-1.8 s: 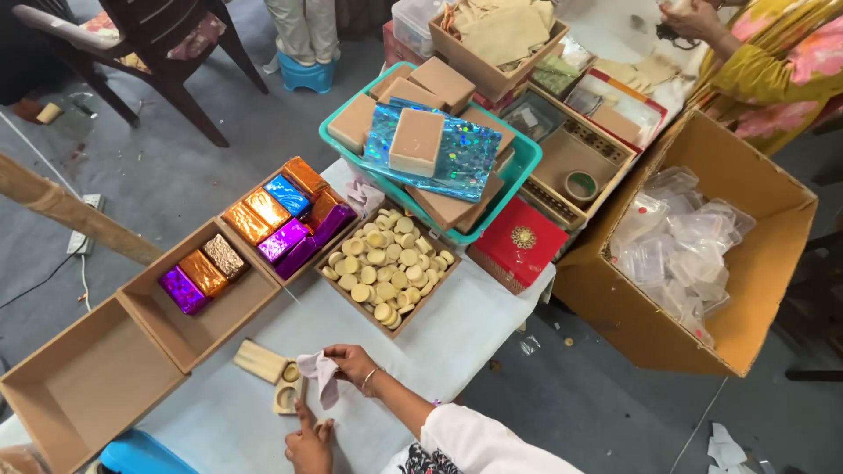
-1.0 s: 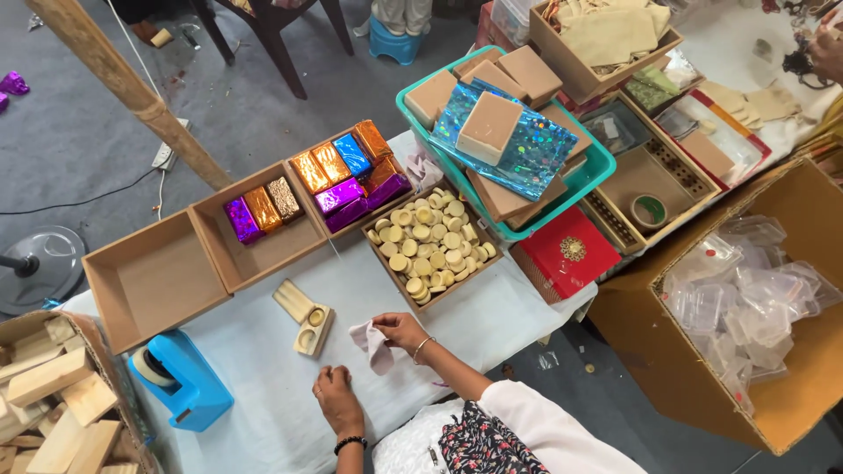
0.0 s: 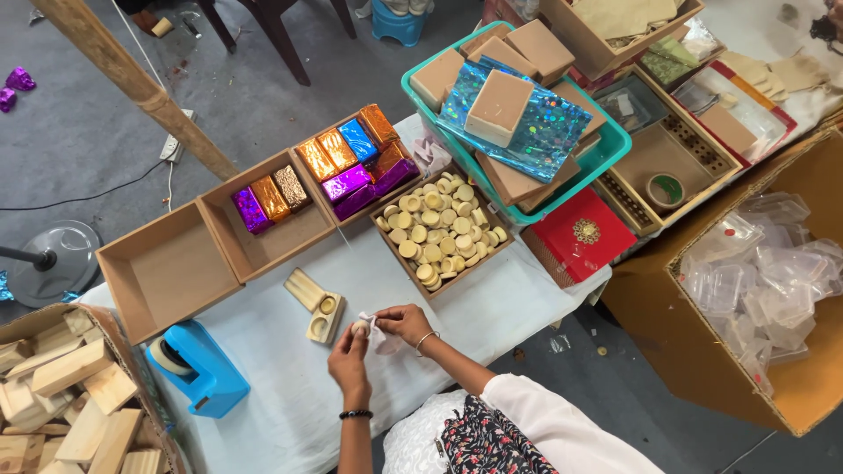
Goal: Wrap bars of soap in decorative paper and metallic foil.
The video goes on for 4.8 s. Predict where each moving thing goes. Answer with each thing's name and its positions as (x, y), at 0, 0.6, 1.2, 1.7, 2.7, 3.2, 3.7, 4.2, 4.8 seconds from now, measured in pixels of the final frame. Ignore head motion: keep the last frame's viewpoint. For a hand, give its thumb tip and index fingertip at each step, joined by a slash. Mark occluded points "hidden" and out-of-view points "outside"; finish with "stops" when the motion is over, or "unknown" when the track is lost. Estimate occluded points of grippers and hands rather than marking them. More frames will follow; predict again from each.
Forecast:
pale pink wiping cloth: (379, 334) (357, 331) (358, 336) (345, 324) (349, 331) (343, 328) (349, 323) (385, 322) (385, 332)
small round wooden cap: (360, 328) (351, 330) (349, 319) (341, 322) (345, 335) (341, 331) (348, 323) (384, 328) (383, 335)
left hand: (359, 330)/(353, 323) (353, 332)/(347, 318) (346, 323)/(343, 312) (340, 327)/(334, 317) (345, 341)/(341, 338) (342, 337)/(341, 332) (349, 332)/(342, 326) (387, 333)/(379, 327) (382, 338)/(379, 334)
right hand: (378, 320)/(374, 316) (357, 328)/(352, 319) (358, 312)/(357, 313) (346, 323)/(343, 315) (351, 330)/(346, 322) (347, 329)/(343, 322) (357, 323)/(356, 314) (386, 326)/(384, 317) (389, 334)/(387, 327)

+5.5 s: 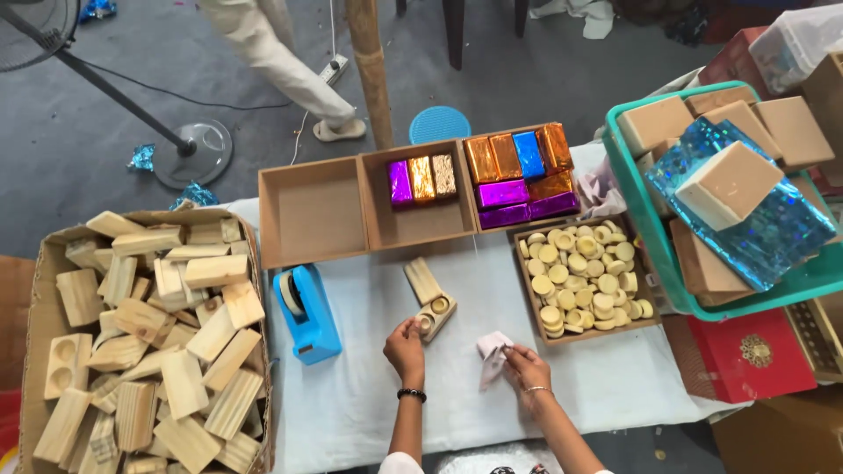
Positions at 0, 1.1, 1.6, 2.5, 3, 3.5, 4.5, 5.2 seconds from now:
pale pink wiping cloth: (493, 354) (497, 361) (483, 362) (484, 290) stops
small wooden two-hole box with swivel lid: (435, 313) (440, 309) (438, 316) (462, 356) (435, 393) (364, 367) (307, 410) (307, 410)
left hand: (415, 318)/(411, 317) (454, 331)/(423, 291) (442, 326)/(420, 311) (463, 345)/(458, 333) (439, 378)/(438, 359) (378, 355)/(373, 335) (350, 463)/(353, 445) outside

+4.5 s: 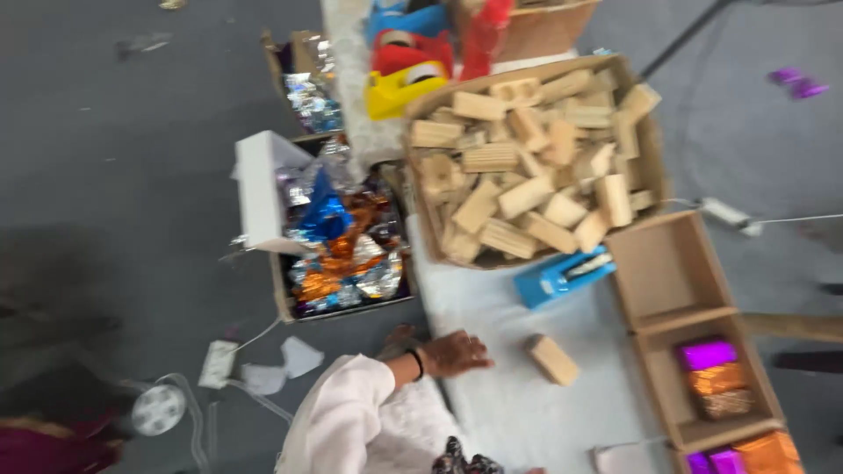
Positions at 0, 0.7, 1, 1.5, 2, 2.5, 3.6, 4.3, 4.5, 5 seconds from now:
blue foil sheet with silver back: (324, 213) (340, 225) (354, 214) (328, 235) (300, 245) (268, 249) (483, 293) (566, 388) (592, 413) (642, 401)
crumpled orange foil sheet: (353, 241) (353, 241) (353, 241) (358, 255) (386, 271) (424, 261) hidden hidden hidden hidden
left hand: (476, 357)/(493, 356) (361, 222)/(318, 231) (341, 226)/(334, 229) (295, 249)/(303, 241) (256, 248)/(262, 243) (217, 243)/(224, 235) (440, 303)/(449, 306) (610, 376)/(625, 369) (637, 396)/(641, 387) (627, 417)/(635, 415)

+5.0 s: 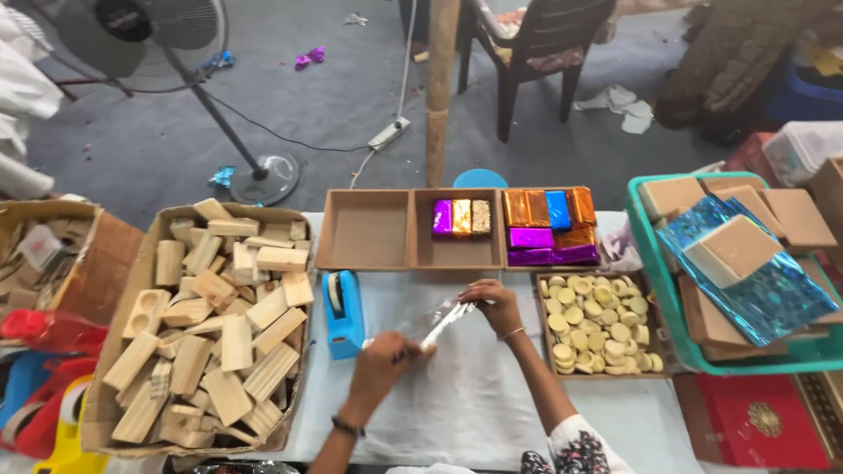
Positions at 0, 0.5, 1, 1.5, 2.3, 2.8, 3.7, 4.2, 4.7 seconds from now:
blue foil sheet with silver back: (445, 320) (450, 351) (453, 347) (446, 345) (443, 342) (440, 339) (449, 346) (446, 350) (458, 338)
left hand: (419, 355)/(418, 349) (485, 404)/(485, 383) (487, 371)/(481, 335) (484, 373)/(475, 336) (486, 365)/(481, 332) (494, 360)/(475, 327) (492, 357)/(476, 329) (485, 359)/(474, 337) (481, 361)/(473, 330)
right hand: (471, 302)/(465, 294) (482, 315)/(471, 312) (506, 346)/(503, 336) (484, 353)/(487, 352) (487, 346)/(486, 350) (483, 343)/(484, 349) (485, 344)/(486, 348) stops

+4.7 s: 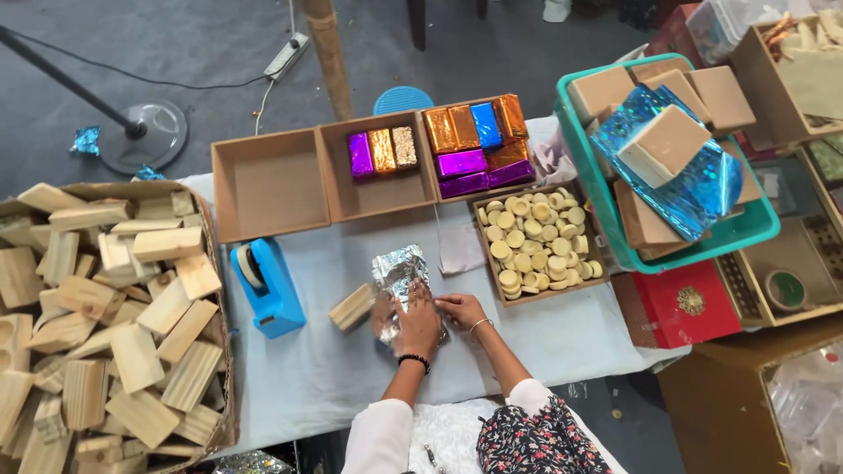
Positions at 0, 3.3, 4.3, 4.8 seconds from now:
small wooden two-hole box with swivel lid: (353, 307) (353, 307) (462, 325) (412, 296)
blue foil sheet with silver back: (407, 295) (372, 365) (378, 315) (389, 317)
left hand: (435, 312)/(421, 283) (411, 379)/(399, 362) (408, 327)/(400, 296) (416, 374)/(414, 343)
right hand: (437, 300)/(435, 301) (300, 293)/(285, 292) (458, 344)/(480, 318) (420, 302)/(424, 284)

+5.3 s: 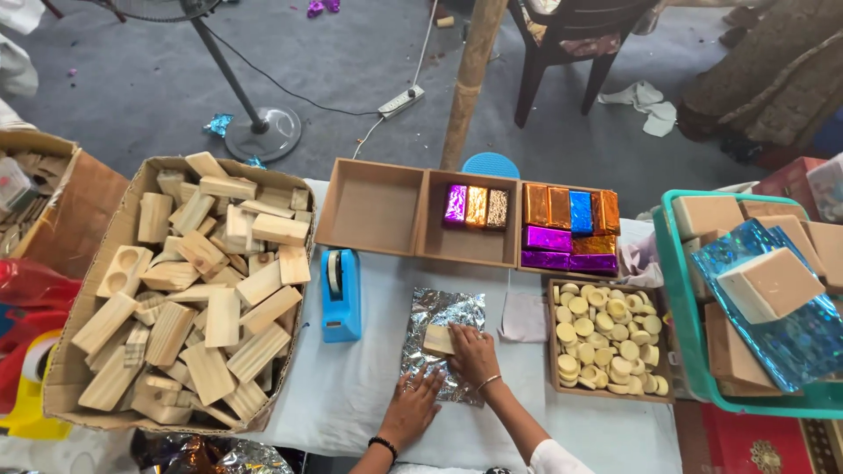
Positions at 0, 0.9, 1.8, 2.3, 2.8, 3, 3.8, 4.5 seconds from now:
small wooden two-hole box with swivel lid: (445, 340) (443, 343) (455, 338) (446, 333) (446, 333) (446, 330) (455, 326) (453, 332)
blue foil sheet with silver back: (444, 345) (444, 345) (450, 340) (445, 328) (448, 319) stops
left hand: (439, 404)/(443, 373) (435, 396)/(438, 385) (453, 351)/(475, 312) (435, 403)/(434, 356) (418, 320)/(415, 323) (416, 314)/(414, 318) (438, 341)/(444, 311) (430, 341)/(434, 323)
right hand: (450, 357)/(452, 326) (446, 368)/(450, 337) (463, 394)/(466, 388) (467, 373)/(467, 367) (469, 322)/(474, 310) (474, 312)/(478, 311) (475, 310)/(483, 321) (451, 340)/(453, 318)

